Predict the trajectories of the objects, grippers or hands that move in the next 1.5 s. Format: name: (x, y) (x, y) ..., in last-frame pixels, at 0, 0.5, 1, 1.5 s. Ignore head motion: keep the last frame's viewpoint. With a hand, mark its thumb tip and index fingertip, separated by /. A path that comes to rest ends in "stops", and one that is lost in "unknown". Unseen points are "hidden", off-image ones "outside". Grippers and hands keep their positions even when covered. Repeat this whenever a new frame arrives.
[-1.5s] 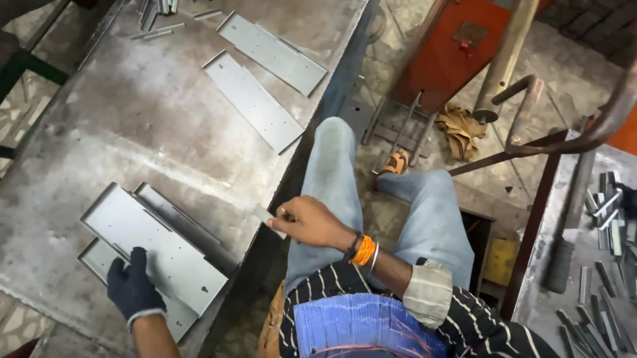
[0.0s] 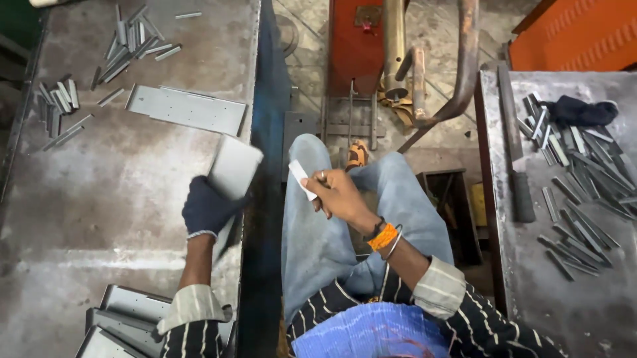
grey sheet-metal plate with holes: (229, 189) (350, 189) (416, 201) (420, 192)
left hand: (250, 199)/(208, 189) (321, 157)/(315, 135) (382, 163)/(381, 155) (378, 165)/(376, 155)
right hand: (304, 181)/(313, 198) (420, 176)/(418, 167) (544, 199)/(561, 199) (546, 178)/(553, 178)

